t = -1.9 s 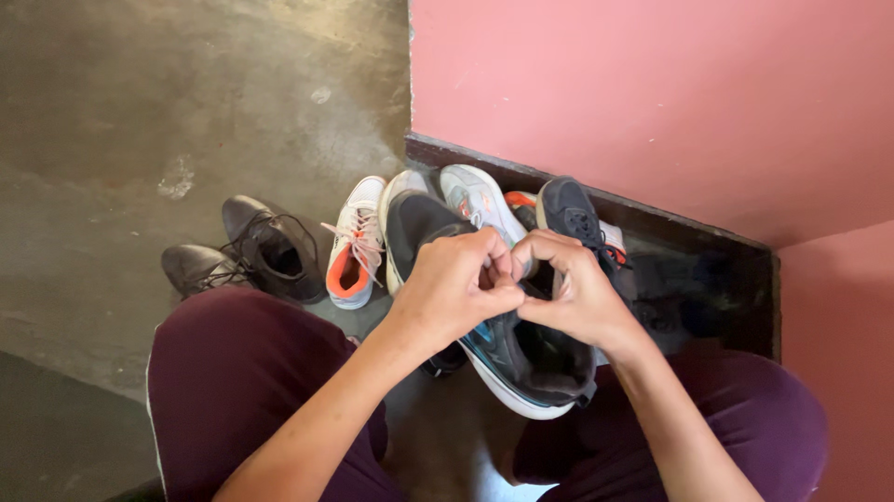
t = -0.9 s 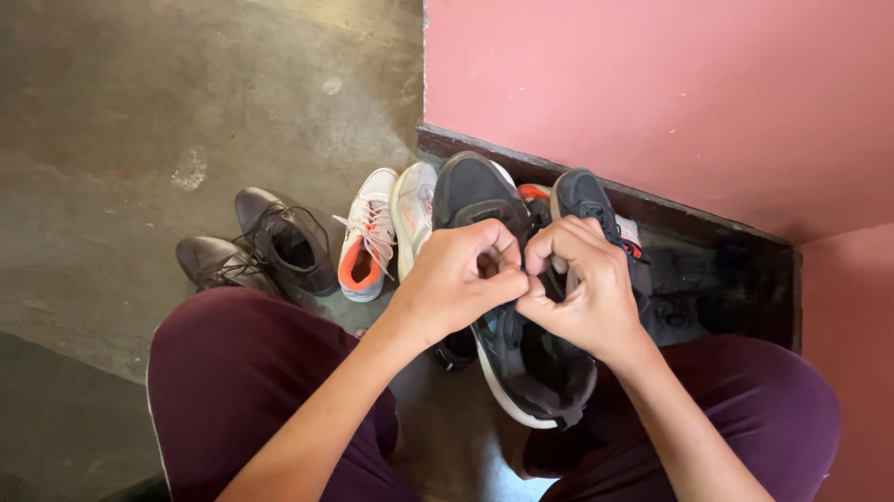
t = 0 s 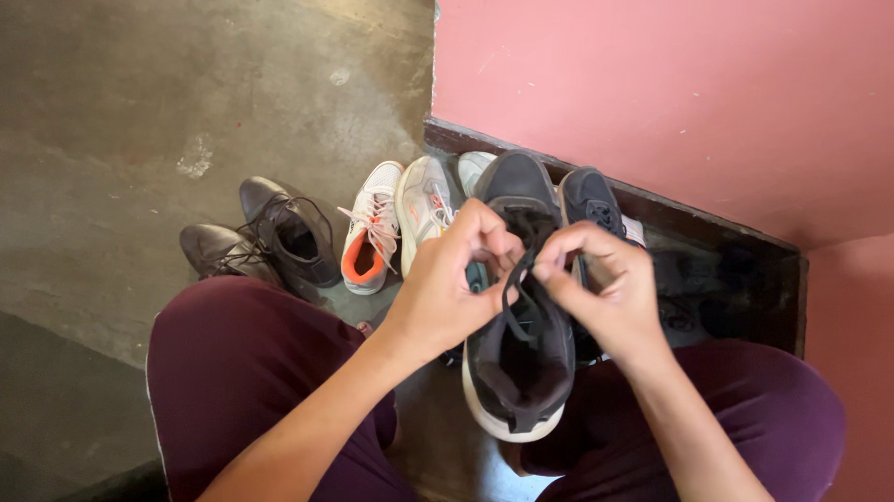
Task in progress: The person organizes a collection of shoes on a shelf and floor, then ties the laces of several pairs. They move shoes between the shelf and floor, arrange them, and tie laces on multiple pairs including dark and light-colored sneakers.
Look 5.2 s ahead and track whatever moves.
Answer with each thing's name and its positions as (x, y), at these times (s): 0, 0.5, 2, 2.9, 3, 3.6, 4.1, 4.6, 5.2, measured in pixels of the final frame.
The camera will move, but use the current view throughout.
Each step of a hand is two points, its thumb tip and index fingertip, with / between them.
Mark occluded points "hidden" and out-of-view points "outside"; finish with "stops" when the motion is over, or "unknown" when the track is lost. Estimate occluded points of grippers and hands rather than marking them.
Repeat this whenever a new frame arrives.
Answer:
dark gray sneaker with blue logo and black laces: (520, 296) (518, 309) (492, 298) (468, 274) (459, 267) (477, 309) (484, 318) (458, 325) (500, 237)
left hand: (524, 281)/(496, 249) (524, 271)/(485, 253) (514, 270)/(495, 258) (473, 241)/(466, 239) (480, 239)/(469, 241) (470, 214)/(469, 217) (340, 155)/(356, 167) (334, 145)/(347, 141) (488, 263)/(457, 254)
right hand: (545, 267)/(549, 255) (575, 261)/(565, 252) (559, 260)/(554, 259) (742, 206)/(713, 221) (689, 204)/(673, 206) (489, 298)/(506, 299) (517, 314)/(515, 314) (485, 343)/(498, 323) (528, 252)/(544, 257)

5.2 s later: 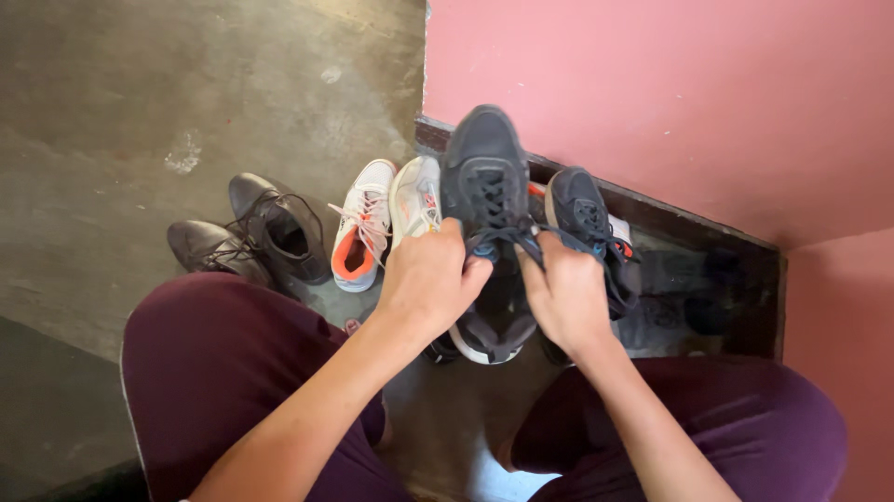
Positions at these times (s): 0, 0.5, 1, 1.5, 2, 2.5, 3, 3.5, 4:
dark gray sneaker with blue logo and black laces: (492, 234) (510, 230) (505, 237) (504, 248) (509, 247) (486, 255) (495, 261) (498, 262) (517, 252)
left hand: (480, 260)/(450, 251) (500, 259)/(483, 230) (420, 178)/(446, 198) (450, 227)/(399, 196) (487, 272)/(473, 233) (479, 276)/(467, 220) (481, 232)/(468, 230) (496, 271)/(496, 243) (415, 171)/(400, 175)
right hand: (519, 249)/(535, 255) (545, 250)/(556, 262) (546, 248)/(558, 261) (543, 247)/(555, 263) (529, 247)/(541, 242) (503, 273)/(534, 285) (521, 262)/(545, 272) (510, 266)/(539, 272) (551, 246)/(575, 260)

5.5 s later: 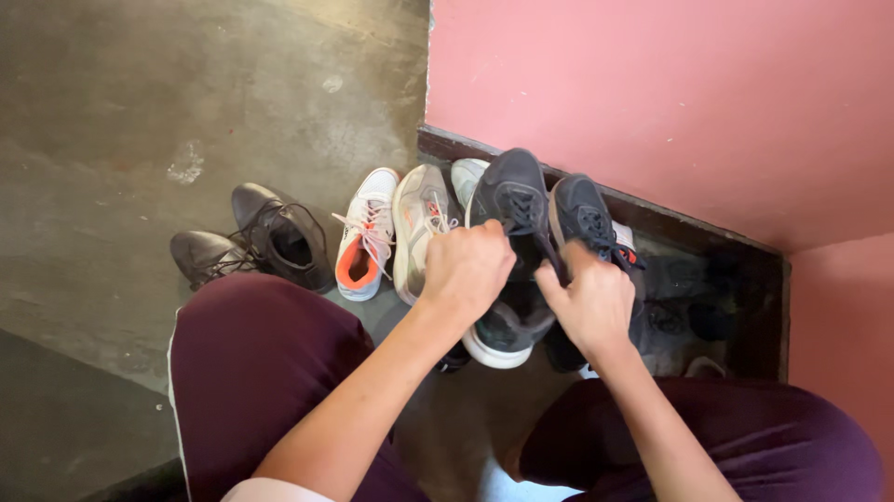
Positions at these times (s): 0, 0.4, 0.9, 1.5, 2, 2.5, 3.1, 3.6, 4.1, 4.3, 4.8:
dark gray sneaker with blue logo and black laces: (511, 257) (533, 263) (532, 269) (527, 273) (529, 263) (511, 231) (497, 253) (519, 255) (559, 233) (547, 239) (525, 247)
left hand: (511, 248)/(494, 249) (524, 244)/(503, 248) (530, 254)/(509, 257) (529, 255)/(506, 259) (505, 236)/(484, 246) (501, 245)/(479, 253) (507, 243)/(497, 238) (512, 250)/(509, 223) (446, 202)/(436, 197) (502, 237)/(501, 202) (485, 219)/(482, 213)
right hand: (545, 263)/(564, 259) (573, 225)/(575, 222) (548, 257)/(553, 244) (553, 258)/(559, 239) (752, 203)/(756, 213) (526, 266)/(558, 275) (536, 267)/(555, 269) (546, 268)/(566, 271) (590, 245)/(609, 249) (575, 248)/(598, 259) (563, 254)/(584, 260)

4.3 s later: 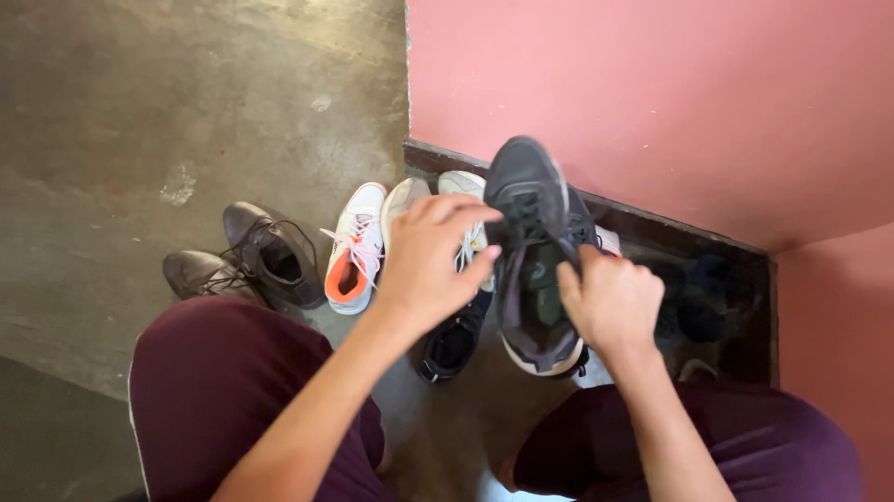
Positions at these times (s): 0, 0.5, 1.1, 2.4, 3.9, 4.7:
dark gray sneaker with blue logo and black laces: (535, 254) (511, 263) (526, 241) (501, 286) (491, 273) (499, 284)
left hand: (487, 254)/(485, 220) (471, 237)/(467, 231) (513, 285)/(474, 242) (474, 286)/(464, 281) (487, 266)/(483, 242) (487, 271)/(484, 253)
right hand: (562, 263)/(585, 273) (550, 268)/(571, 274) (566, 255)/(579, 263) (573, 238)/(579, 236) (511, 286)/(533, 289) (519, 286)/(539, 292)

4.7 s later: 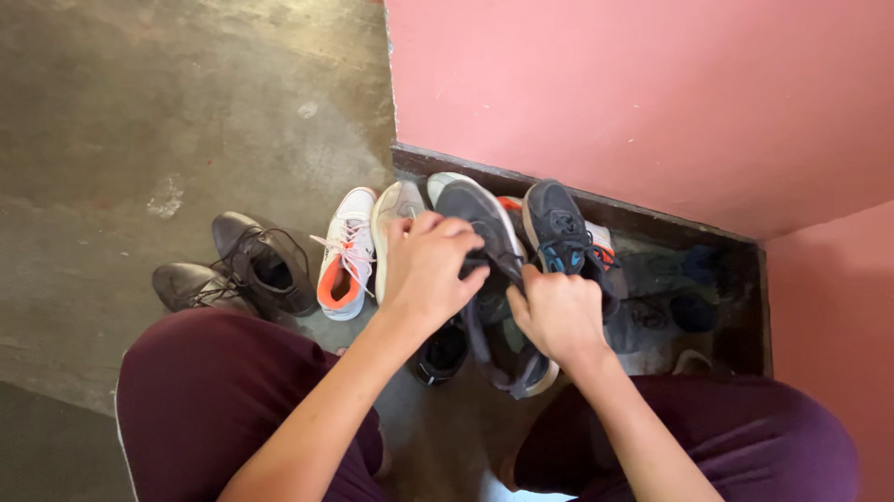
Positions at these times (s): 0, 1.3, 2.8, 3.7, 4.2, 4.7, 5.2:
dark gray sneaker with blue logo and black laces: (492, 283) (556, 248) (511, 271) (495, 264) (505, 260) (499, 253) (492, 280)
left hand: (479, 271)/(475, 252) (337, 189)/(331, 192) (493, 266)/(481, 260) (480, 263)/(468, 255) (473, 257)/(461, 251) (477, 259)/(462, 257) (482, 258)/(479, 235)
right hand: (512, 285)/(532, 289) (599, 242)/(611, 250) (543, 248)/(542, 224) (518, 253)/(534, 223) (686, 206)/(699, 210) (528, 281)/(562, 281) (509, 281)/(530, 286)

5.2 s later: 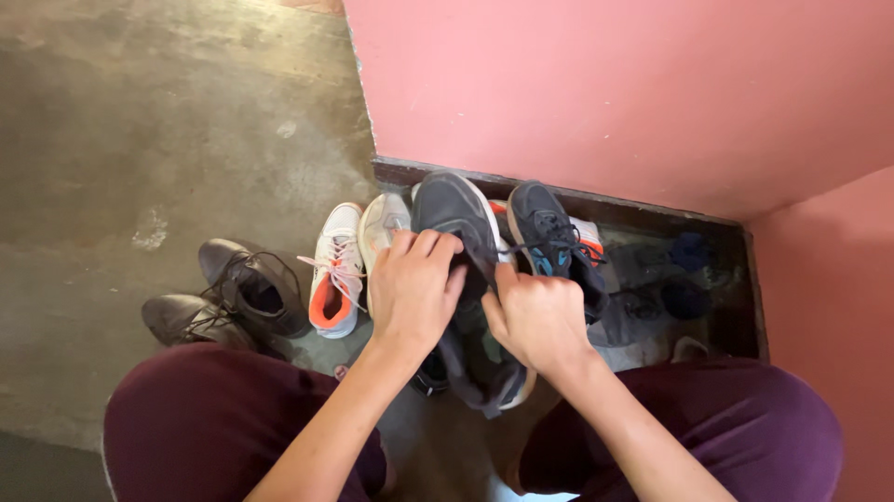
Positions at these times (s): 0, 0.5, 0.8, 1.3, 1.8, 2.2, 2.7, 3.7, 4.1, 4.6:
dark gray sneaker with blue logo and black laces: (472, 290) (473, 277) (469, 291) (484, 269) (487, 269) (470, 286) (532, 253) (459, 295) (484, 292) (464, 315)
left hand: (460, 269)/(455, 247) (416, 227)/(404, 218) (459, 270)/(452, 256) (448, 249)/(438, 225) (356, 208)/(353, 199) (460, 253)/(453, 237) (242, 182)/(235, 192) (444, 277)/(432, 279) (449, 275)/(438, 276) (448, 286)/(438, 288)
right hand: (490, 290)/(511, 293) (518, 260)/(532, 261) (492, 288)/(511, 286) (507, 269)/(524, 270) (525, 253)/(541, 257) (497, 273)/(515, 273) (583, 233)/(591, 239) (470, 260)/(482, 249) (531, 217)/(538, 216) (490, 284)/(488, 261)

